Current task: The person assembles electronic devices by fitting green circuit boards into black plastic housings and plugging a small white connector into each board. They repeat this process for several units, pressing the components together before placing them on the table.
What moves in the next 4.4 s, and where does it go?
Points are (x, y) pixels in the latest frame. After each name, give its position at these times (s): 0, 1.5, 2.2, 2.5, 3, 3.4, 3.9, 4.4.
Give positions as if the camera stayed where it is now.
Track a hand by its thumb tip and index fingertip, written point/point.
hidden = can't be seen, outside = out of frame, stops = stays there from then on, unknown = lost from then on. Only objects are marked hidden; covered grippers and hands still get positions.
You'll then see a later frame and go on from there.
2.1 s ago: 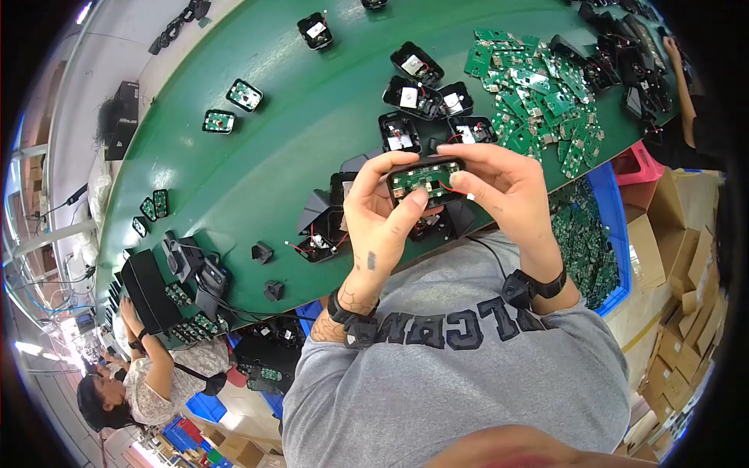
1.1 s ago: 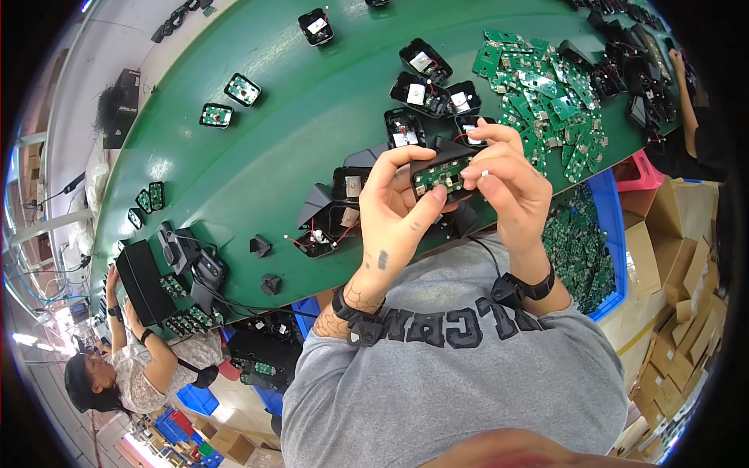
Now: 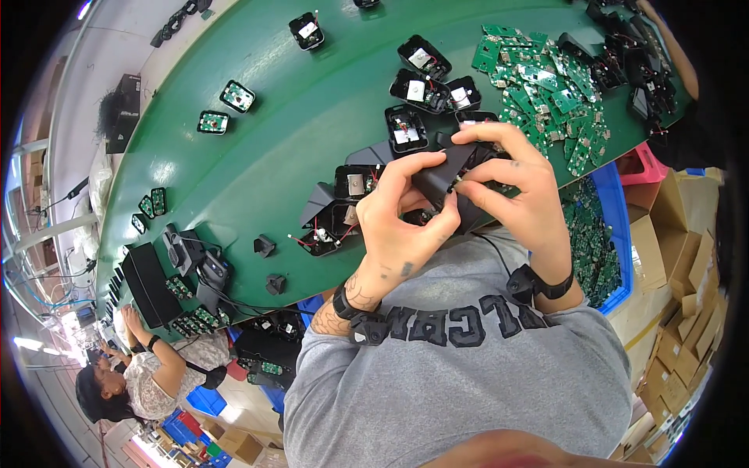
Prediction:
black housing with green circuit board: (445, 174) (431, 169) (261, 74) (256, 74) (236, 74) stops
black plastic housing: (307, 32) (307, 32) (307, 32) (277, 41) (379, 77) (420, 151) (419, 169) (431, 172)
green circuit board: hidden hidden hidden (498, 41) (496, 144) (447, 186) (492, 170) (467, 172)
left hand: (451, 196)/(432, 153) (437, 186)/(409, 144) (249, 75)/(245, 70) (290, 41)/(275, 45) (365, 90)/(348, 52) (420, 163)/(400, 113) (418, 166)/(415, 126) (424, 171)/(418, 123)
right hand: (469, 194)/(474, 188) (448, 180)/(447, 169) (489, 63)/(481, 33) (493, 52)/(493, 42) (505, 145)/(497, 144) (450, 191)/(444, 176) (508, 166)/(488, 166) (475, 172)/(467, 155)

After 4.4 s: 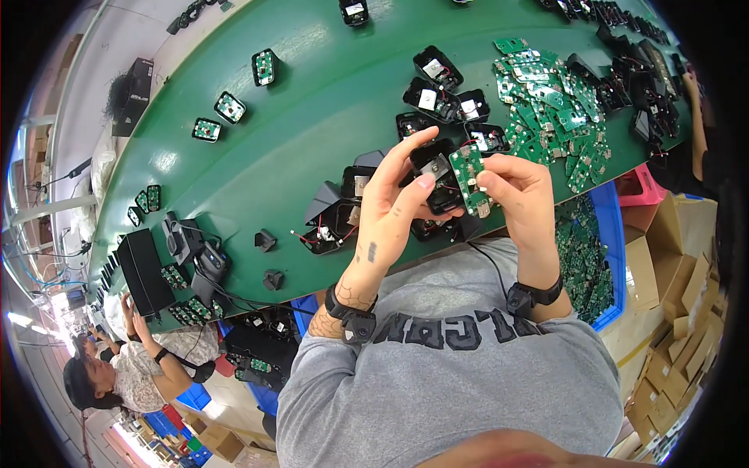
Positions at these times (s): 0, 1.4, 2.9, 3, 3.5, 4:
black plastic housing: (438, 177) (453, 187) (449, 176) (448, 176) (443, 176) (442, 177)
green circuit board: (472, 180) (453, 185) (463, 178) (462, 178) (458, 175) (456, 183)
left hand: (430, 176)/(427, 130) (449, 199)/(448, 137) (450, 193)/(437, 145) (451, 193)/(439, 145) (450, 191)/(433, 146) (447, 194)/(431, 147)
right hand: (479, 181)/(472, 164) (465, 185)/(462, 142) (475, 195)/(479, 191) (476, 196)/(481, 192) (468, 192)/(470, 190) (465, 190)/(463, 186)

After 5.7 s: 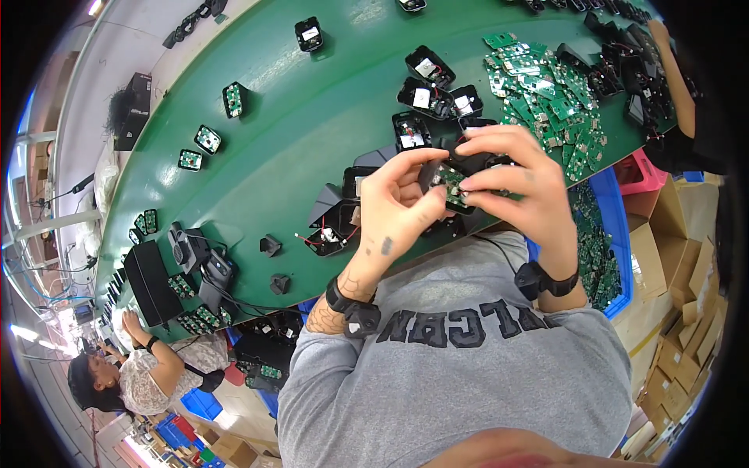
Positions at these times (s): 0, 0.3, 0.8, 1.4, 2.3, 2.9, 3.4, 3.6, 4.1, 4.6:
black plastic housing: (447, 185) (450, 192) (447, 183) (420, 154) (276, 80) (245, 93) stops
green circuit board: (453, 187) (452, 190) (457, 181) (429, 149) (304, 105) (244, 92) stops
black plastic housing: (309, 35) (309, 35) (309, 35) (309, 35) (309, 35) (328, 72) (426, 172) (423, 176) (435, 177) (450, 181)
green circuit board: hidden hidden hidden hidden hidden (525, 72) (467, 161) (454, 171) (448, 178) (454, 174)
left hand: (440, 190)/(436, 153) (439, 185)/(444, 162) (451, 194)/(440, 151) (425, 167)/(396, 120) (269, 51)/(264, 48) (328, 71)/(328, 50) (418, 176)/(422, 132) (421, 178)/(421, 132) (430, 183)/(423, 123) (441, 190)/(442, 128)
right hand: (474, 202)/(474, 188) (480, 213)/(475, 201) (481, 191)/(481, 184) (440, 208)/(440, 164) (509, 71)/(535, 68) (525, 82)/(535, 66) (487, 208)/(481, 165) (477, 209)/(471, 168) (470, 215)/(459, 184) (467, 211)/(464, 188)

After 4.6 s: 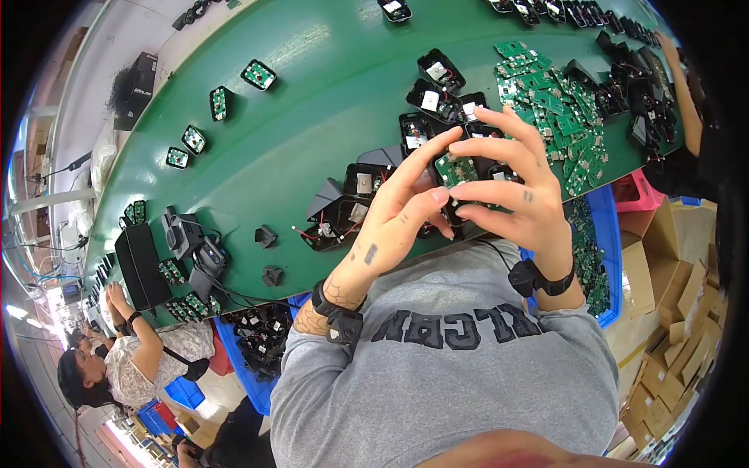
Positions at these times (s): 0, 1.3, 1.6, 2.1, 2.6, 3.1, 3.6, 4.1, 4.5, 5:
black plastic housing: (454, 185) (493, 330) (498, 321) (471, 234) (423, 124) (452, 120) (474, 109) (448, 124) stops
green circuit board: (456, 178) (493, 322) (497, 312) (469, 224) (423, 124) (451, 122) (479, 111) (452, 125) (464, 125) (451, 139)
left hand: (443, 193)/(448, 131) (466, 292)/(474, 200) (477, 292)/(479, 204) (451, 232)/(467, 176) (420, 156)/(409, 79) (456, 149)/(437, 102) (466, 131)/(447, 95) (449, 141)/(430, 110) (458, 151)/(425, 106) (456, 153)/(426, 108)
right hand: (466, 215)/(465, 193) (499, 307)/(500, 301) (502, 294)/(507, 296) (469, 215)/(462, 168) (448, 145)/(440, 92) (478, 137)/(482, 130) (507, 115)/(499, 109) (478, 130)/(474, 128) (478, 147)/(483, 145) (474, 149)/(479, 145)

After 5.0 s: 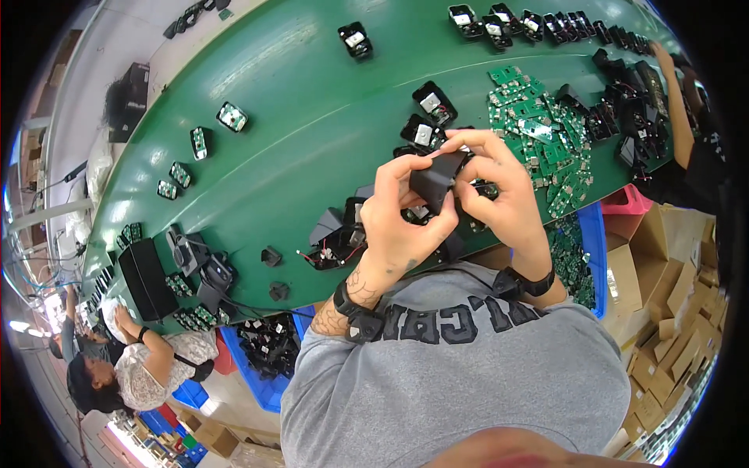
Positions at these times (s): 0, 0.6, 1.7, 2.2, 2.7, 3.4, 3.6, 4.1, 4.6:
black plastic housing: (438, 179) (443, 202) (465, 152) (332, 96) (308, 104) (272, 117) stops
green circuit board: (447, 191) (443, 202) (462, 152) (330, 97) (307, 104) (272, 116) stops
black plastic housing: (356, 41) (356, 41) (356, 41) (356, 41) (356, 41) (346, 69) (392, 167) (409, 206) (426, 204)
green circuit board: hidden hidden hidden hidden hidden hidden (504, 79) (504, 77) (475, 190)
left hand: (444, 198)/(419, 159) (408, 200)/(414, 180) (399, 166)/(367, 142) (294, 114)/(285, 89) (298, 69)/(291, 62) (343, 73)/(345, 58) (372, 161)/(380, 126) (408, 214)/(397, 163) (439, 213)/(429, 164)
right hand: (460, 194)/(465, 191) (448, 224)/(445, 213) (422, 194)/(418, 164) (484, 168)/(481, 141) (490, 170)/(499, 160) (513, 127)/(520, 113) (513, 102)/(526, 82) (506, 88)/(503, 69) (481, 169)/(473, 152)

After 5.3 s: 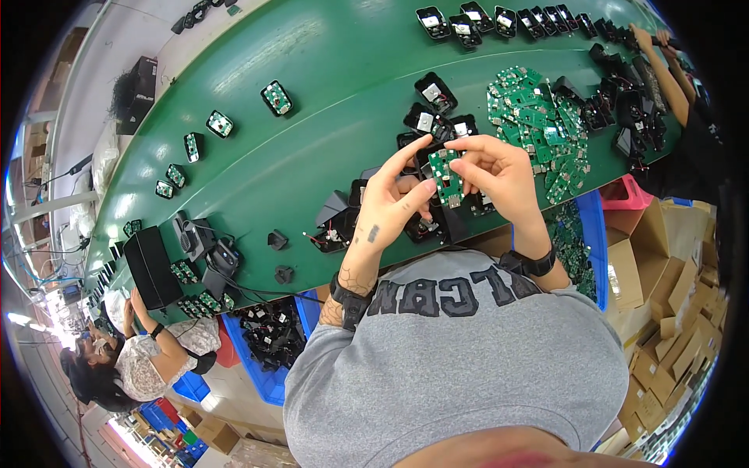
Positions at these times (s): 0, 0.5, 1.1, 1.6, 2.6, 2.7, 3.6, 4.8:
black plastic housing: (433, 175) (437, 172) (436, 171) (443, 177) (445, 173) (442, 169) (435, 154) (440, 160)
green circuit board: (447, 177) (441, 172) (439, 171) (444, 175) (445, 170) (442, 168) (430, 151) (439, 161)
left hand: (435, 186)/(425, 140) (433, 178)/(429, 140) (434, 181)/(429, 139) (436, 179)/(427, 134) (451, 189)/(431, 126) (446, 190)/(429, 128) (443, 175)/(413, 135) (437, 173)/(417, 139)
right hand: (453, 168)/(445, 150) (450, 162)/(447, 142) (448, 159)/(447, 130) (451, 165)/(437, 132) (454, 159)/(442, 138) (451, 159)/(438, 137) (438, 169)/(435, 146) (453, 171)/(458, 172)

